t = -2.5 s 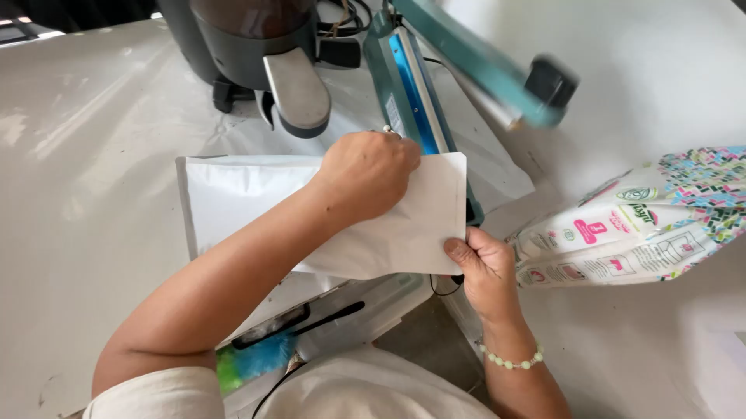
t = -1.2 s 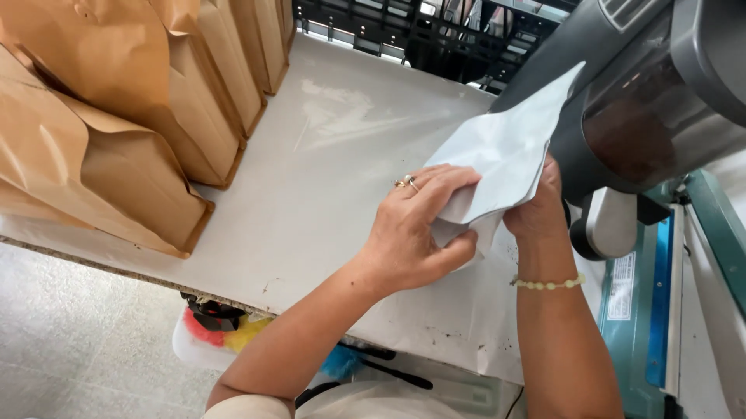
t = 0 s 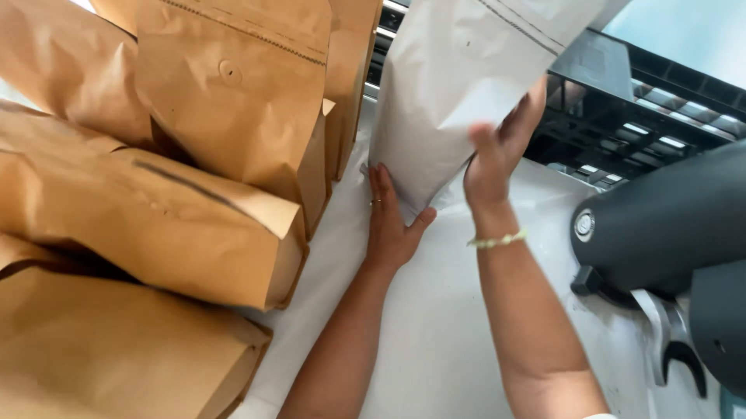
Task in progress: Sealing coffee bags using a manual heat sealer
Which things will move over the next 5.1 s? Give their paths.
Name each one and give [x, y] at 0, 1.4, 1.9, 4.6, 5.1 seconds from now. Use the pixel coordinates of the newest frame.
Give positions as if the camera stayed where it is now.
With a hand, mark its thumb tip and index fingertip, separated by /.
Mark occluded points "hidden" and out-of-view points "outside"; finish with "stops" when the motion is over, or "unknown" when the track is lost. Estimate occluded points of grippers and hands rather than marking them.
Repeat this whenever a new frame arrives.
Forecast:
white coffee bag: [455, 84] [415, 83] [427, 117] stops
left hand: [431, 211]/[380, 168] [424, 170]/[402, 140] outside/[499, 397] unknown
right hand: [484, 129]/[540, 64] [431, 245]/[453, 205] outside/[496, 409] outside outside

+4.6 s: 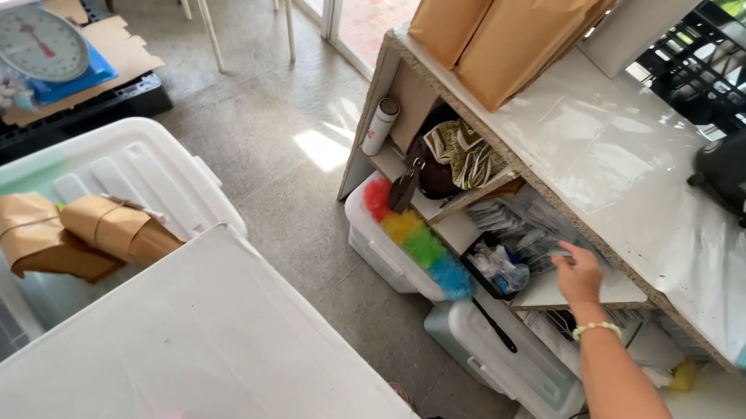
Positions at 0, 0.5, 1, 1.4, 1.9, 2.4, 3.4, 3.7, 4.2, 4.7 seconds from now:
white coffee bag: hidden hidden [434, 90] outside outside outside outside outside outside outside
right hand: [552, 257]/[560, 242] [538, 263]/[541, 252] [671, 220]/[663, 202] outside outside outside outside outside outside [597, 239]/[613, 219]

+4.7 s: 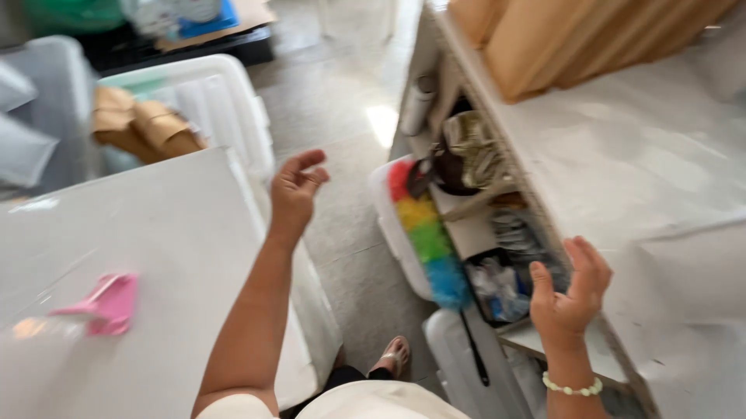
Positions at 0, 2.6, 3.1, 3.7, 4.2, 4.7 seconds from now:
white coffee bag: [694, 274] [694, 274] [694, 274] [694, 274] [694, 274] outside
white coffee bag: hidden hidden hidden [631, 70] outside outside
right hand: [538, 261]/[564, 244] [402, 296]/[407, 283] [436, 307]/[443, 292] [731, 362]/[742, 354] outside outside

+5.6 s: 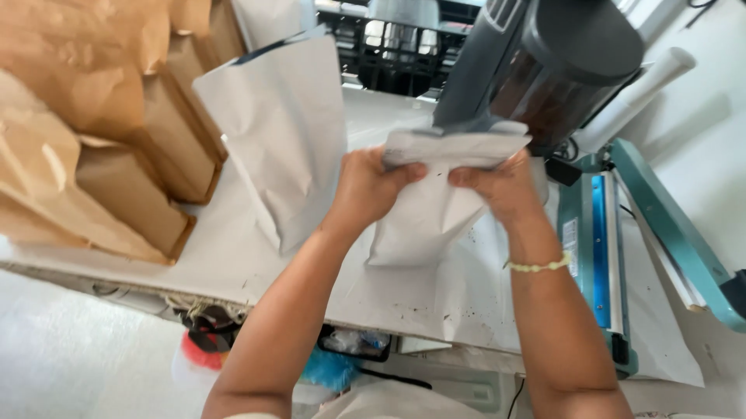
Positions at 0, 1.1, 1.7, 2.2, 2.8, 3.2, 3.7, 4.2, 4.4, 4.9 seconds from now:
white coffee bag: [434, 196] [429, 199] [434, 196] [418, 198] [413, 214] [414, 212] [423, 209] [434, 198] [454, 212] [518, 276]
left hand: [420, 174]/[414, 165] [438, 182]/[440, 159] [440, 188]/[441, 170] [429, 194]/[423, 179] [451, 162]/[457, 153] [439, 163]/[441, 157] [414, 161]/[416, 146] [391, 164]/[397, 166] [416, 168]/[424, 168] [586, 233]/[557, 242]
right hand: [441, 176]/[460, 149] [447, 183]/[470, 164] [447, 200]/[457, 160] [439, 187]/[452, 168] [471, 166]/[471, 151] [472, 168]/[472, 164] [497, 160]/[505, 151] [476, 188]/[482, 213] [495, 220]/[501, 246] [562, 313]/[576, 300]

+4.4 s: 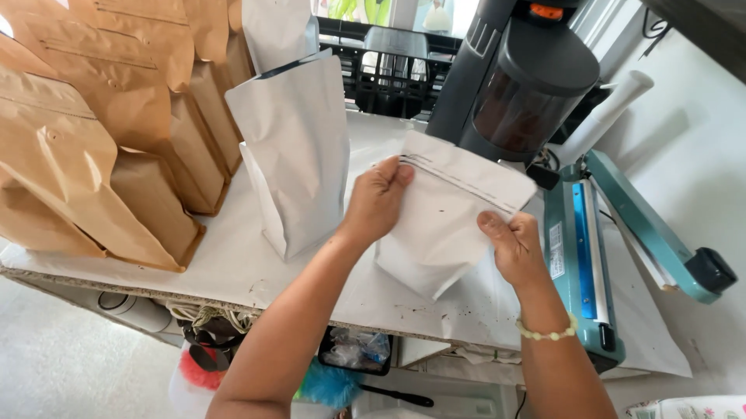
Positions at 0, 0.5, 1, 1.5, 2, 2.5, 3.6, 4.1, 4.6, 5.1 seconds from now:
white coffee bag: [443, 215] [522, 268] [521, 292] [471, 269] [484, 261] [483, 258] [478, 264] stops
teal heat sealer lever arm: [653, 221] [653, 221] [653, 221] [653, 221] [653, 221] [653, 221] [631, 223] [620, 233] stops
left hand: [406, 169]/[413, 170] [555, 217]/[532, 227] [614, 283]/[607, 293] [557, 243]/[543, 241] [562, 243]/[550, 243] [562, 241]/[554, 243] [571, 249]/[558, 246] [570, 253]/[554, 247] [574, 252]/[558, 250] [572, 252]/[559, 253]
right hand: [478, 214]/[485, 238] [545, 303]/[558, 291] [559, 355]/[558, 342] [543, 302]/[532, 303] [556, 291]/[543, 284] [560, 290]/[542, 278] [637, 253]/[645, 292] [612, 276]/[631, 311] [617, 280]/[644, 314] [623, 280]/[651, 313]

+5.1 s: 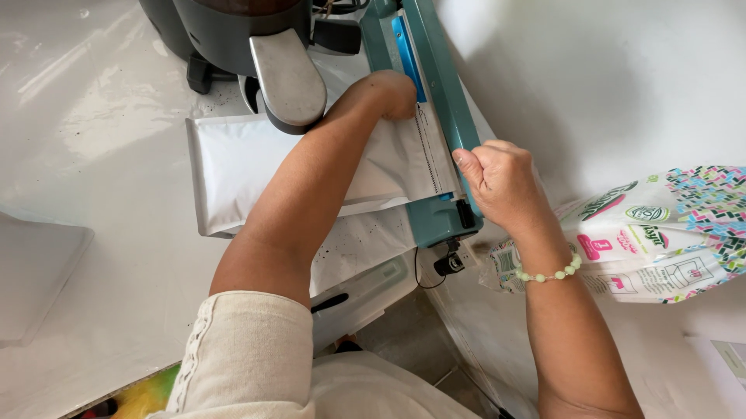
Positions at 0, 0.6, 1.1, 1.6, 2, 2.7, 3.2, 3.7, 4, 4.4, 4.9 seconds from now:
white coffee bag: [321, 169] [317, 168] [318, 169] [321, 170] [319, 172] [322, 168] [330, 198] [266, 182] [214, 219] [167, 251] [256, 245]
teal heat sealer lever arm: [445, 87] [442, 91] [436, 79] [436, 79] [435, 78] [545, 104] [494, 225] stops
left hand: [409, 111]/[398, 115] [412, 114]/[398, 114] [411, 121]/[397, 115] [415, 122]/[399, 119] [414, 120]/[396, 120] [396, 105]/[386, 113] [425, 127]/[420, 132] [122, 15]/[146, 78] outside/[29, 117] [16, 129]/outside [188, 390]/[309, 253]
right hand: [461, 151]/[494, 180] [448, 164]/[473, 185] [435, 167]/[455, 113] [435, 168]/[458, 115] [422, 181]/[455, 120] [560, 146]/[556, 91] [459, 226]/[465, 201] [382, 72]/[392, 92] [256, 39]/[287, 44] [219, 143]/[264, 35] [266, 287]/[261, 193]

